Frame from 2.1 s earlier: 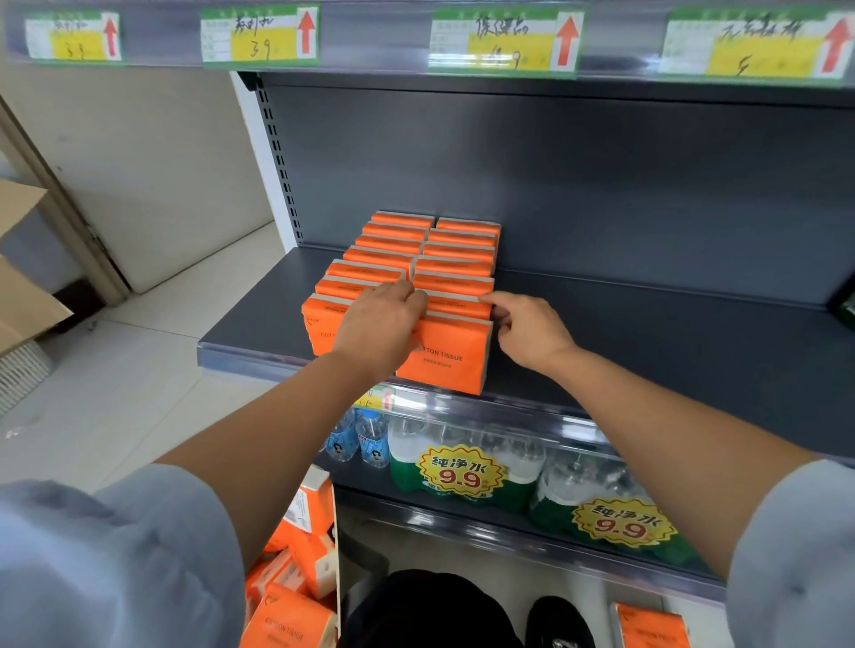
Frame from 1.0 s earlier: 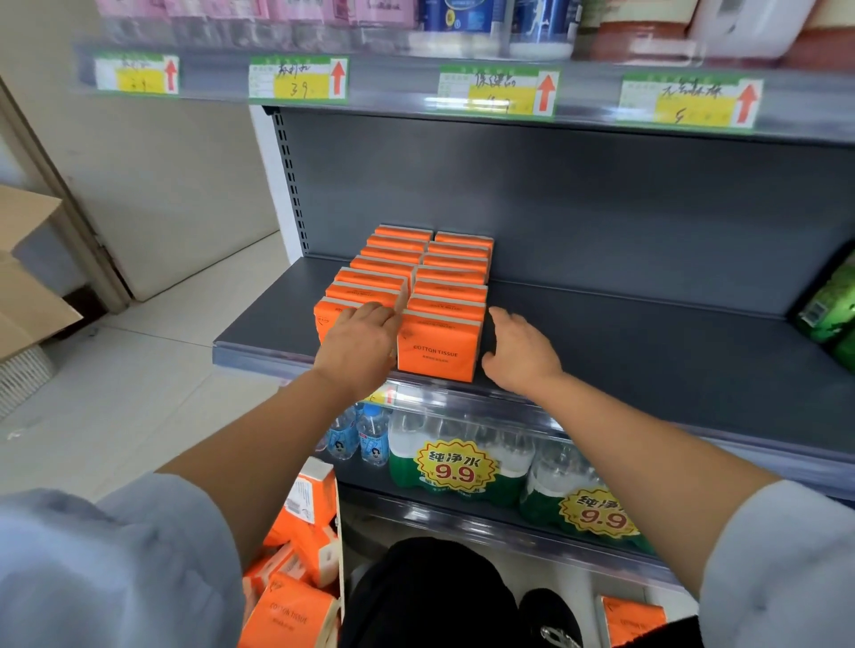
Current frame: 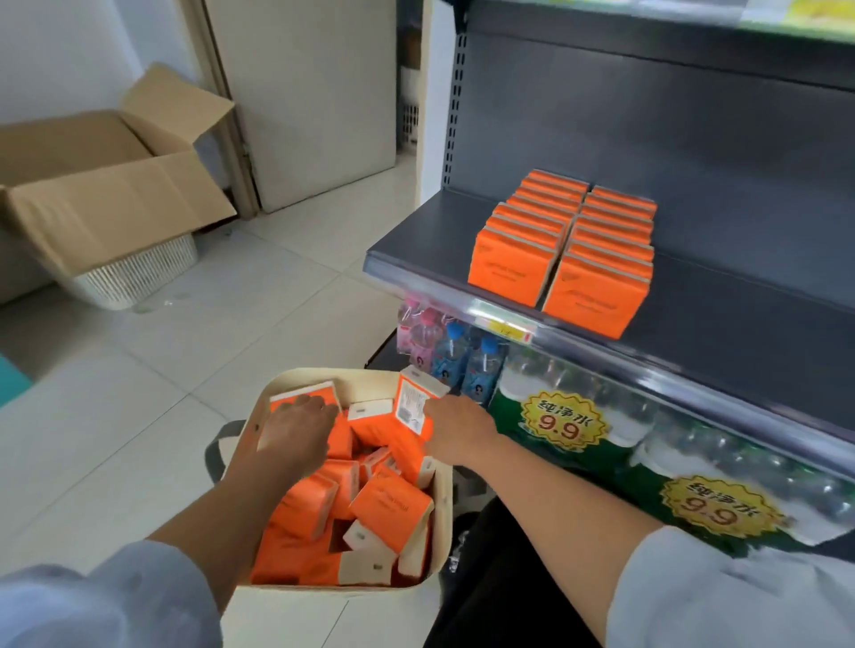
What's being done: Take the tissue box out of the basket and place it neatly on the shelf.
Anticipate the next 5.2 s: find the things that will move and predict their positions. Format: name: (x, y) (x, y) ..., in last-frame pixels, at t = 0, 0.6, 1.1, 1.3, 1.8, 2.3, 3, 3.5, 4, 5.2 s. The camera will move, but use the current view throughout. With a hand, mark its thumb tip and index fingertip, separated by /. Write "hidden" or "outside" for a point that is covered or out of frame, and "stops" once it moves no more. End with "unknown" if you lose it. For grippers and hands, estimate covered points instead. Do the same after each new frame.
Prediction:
orange tissue pack: (391, 509) (385, 515) (388, 528) (393, 509) (444, 380) (600, 309) (739, 254) (719, 240) (703, 229) (689, 219)
orange tissue pack: (306, 505) (306, 499) (316, 512) (319, 507) (374, 384) (495, 318) (700, 259) (731, 250) (737, 252) (718, 258)
left hand: (325, 435)/(333, 409) (292, 499)/(282, 455) (311, 509)/(297, 468) (316, 491)/(307, 467) (359, 370)/(349, 344) (481, 312)/(468, 272) (675, 250)/(666, 207) (707, 241)/(697, 205) (714, 243)/(712, 205) (697, 255)/(692, 220)
right hand: (428, 437)/(427, 413) (396, 498)/(400, 485) (403, 507)/(410, 491) (394, 500)/(403, 489) (441, 386)/(460, 358) (618, 311)/(638, 271) (763, 253)/(796, 223) (757, 247)/(769, 232) (735, 240)/(742, 230) (762, 210)/(737, 234)

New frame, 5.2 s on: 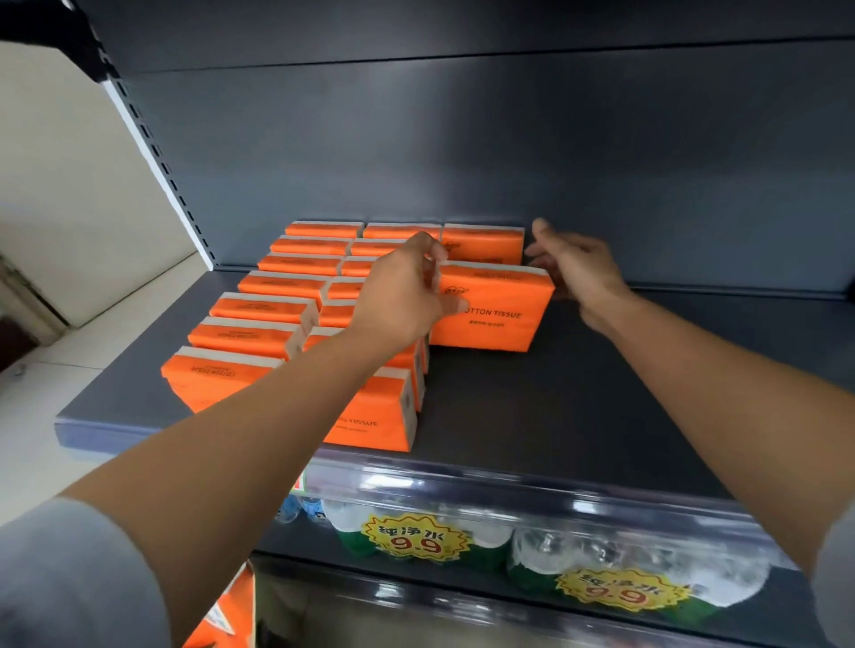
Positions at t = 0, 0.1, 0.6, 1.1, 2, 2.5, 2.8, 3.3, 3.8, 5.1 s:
orange tissue pack: (489, 307) (489, 303) (504, 284) (475, 277) stops
orange tissue pack: (230, 608) (230, 608) (230, 608) (230, 608) (230, 608) (230, 608) (230, 608) (230, 608) (208, 596) (139, 583)
left hand: (468, 305)/(446, 263) (466, 300)/(442, 261) (443, 346)/(432, 271) (426, 346)/(434, 272) (420, 412)/(424, 317) (384, 426)/(379, 319) (266, 509)/(255, 383) outside outside outside
right hand: (531, 221)/(524, 252) (517, 243)/(512, 260) (525, 281)/(544, 259) (495, 267)/(511, 246) (456, 331)/(474, 306) (446, 377)/(464, 348) (371, 476)/(389, 425) outside outside/(173, 601) (104, 607)/(158, 549)

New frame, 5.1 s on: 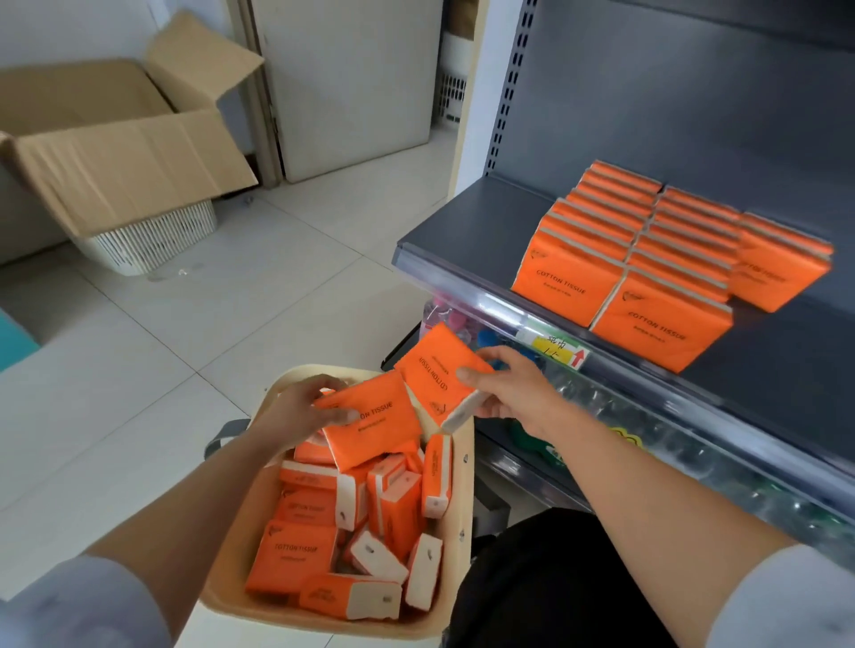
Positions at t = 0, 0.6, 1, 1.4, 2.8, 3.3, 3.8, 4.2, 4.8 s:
orange tissue pack: (445, 377) (489, 384) (554, 356) (745, 318) (784, 288) (765, 282) (781, 271) stops
orange tissue pack: (370, 418) (391, 399) (433, 375) (551, 356) (797, 361) (785, 357) (774, 341) (770, 321) (759, 307)
left hand: (368, 421)/(351, 398) (386, 413)/(381, 369) (423, 382)/(417, 344) (555, 362)/(549, 323) (818, 351)/(839, 301) (803, 344)/(820, 299) (788, 330)/(800, 286) (774, 306)/(777, 268) (752, 271)/(758, 258)
right hand: (454, 377)/(470, 360) (496, 368)/(514, 306) (588, 356)/(592, 286) (812, 312)/(832, 287) (827, 311)/(843, 283) (808, 297)/(826, 269) (830, 306)/(854, 307) (850, 315)/(853, 323) (821, 307)/(826, 300)

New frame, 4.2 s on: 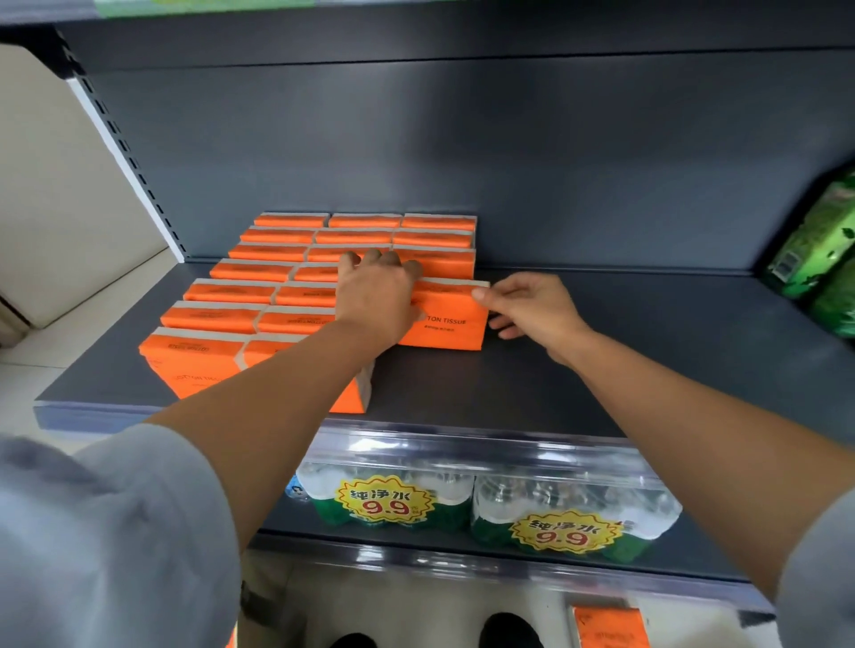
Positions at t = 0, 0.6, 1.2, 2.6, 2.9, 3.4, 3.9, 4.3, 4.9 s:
orange tissue pack: (442, 314) (437, 301) (437, 299) (434, 291) stops
left hand: (423, 307)/(415, 268) (399, 279)/(407, 262) (397, 281)/(406, 250) outside outside outside outside outside outside
right hand: (473, 291)/(485, 294) (466, 287)/(470, 278) (468, 301)/(473, 282) outside/(121, 594) outside/(112, 625) outside outside outside outside/(87, 621)

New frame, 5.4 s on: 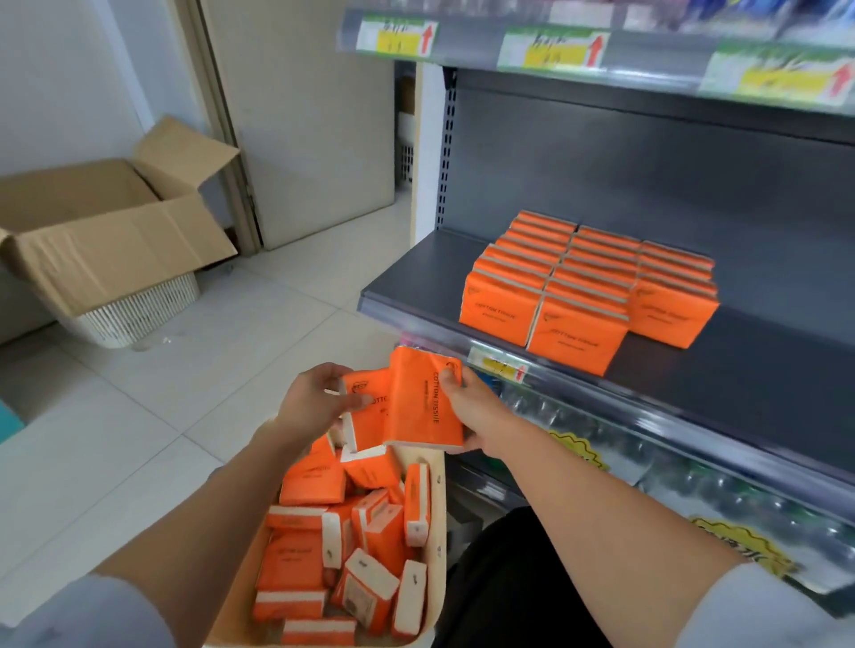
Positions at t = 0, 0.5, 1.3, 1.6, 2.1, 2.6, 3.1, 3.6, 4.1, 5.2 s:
orange tissue pack: (425, 398) (482, 366) (720, 312) (684, 327) (656, 325) (659, 324) (673, 312) stops
orange tissue pack: (367, 408) (425, 384) (628, 394) (658, 396) (664, 387) (680, 378) (696, 358) (668, 351) (655, 344) (660, 345)
left hand: (371, 402)/(359, 382) (424, 369)/(409, 351) (603, 381)/(610, 346) (636, 385)/(646, 351) (643, 377)/(659, 344) (660, 363)/(678, 333) (682, 339)/(698, 313) (660, 328)/(666, 295) (638, 321)/(647, 292) (414, 431)/(410, 405)
right hand: (442, 367)/(435, 371) (496, 364)/(495, 358) (756, 323)/(780, 296) (723, 329)/(732, 302) (688, 325)/(701, 300) (697, 332)/(724, 304) (743, 364)/(731, 355) (727, 361)/(716, 355) (711, 355)/(702, 349) (507, 445)/(501, 432)

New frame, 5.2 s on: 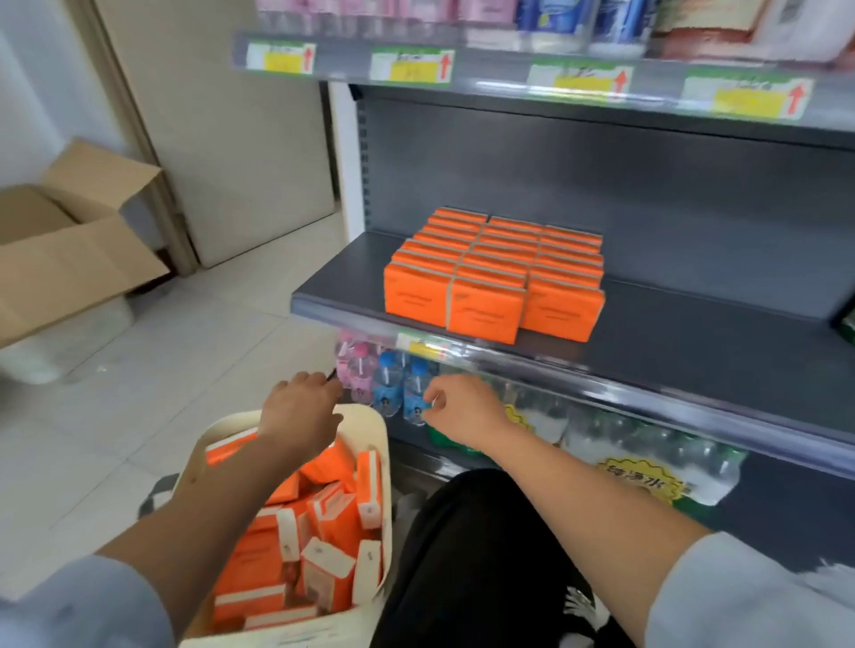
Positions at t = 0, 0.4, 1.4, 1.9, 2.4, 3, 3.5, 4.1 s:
orange tissue pack: (326, 573) (326, 573) (295, 569) (320, 558) (306, 530) (299, 516) (286, 507) (330, 460)
orange tissue pack: (265, 518) (262, 517) (258, 515) (260, 523) (265, 567) (240, 557) (237, 529) (277, 472)
left hand: (344, 410)/(340, 388) (272, 496)/(271, 478) (244, 550)/(248, 503) (256, 561)/(260, 510) (251, 598)/(251, 551) (250, 528)/(242, 534) (263, 521)/(269, 500) (277, 478)/(282, 457)
right hand: (427, 410)/(423, 401) (338, 484)/(338, 477) (292, 579)/(275, 569) (319, 551)/(303, 534) (307, 489)/(322, 488) (296, 497)/(308, 492) (267, 506)/(287, 492) (317, 453)/(309, 406)

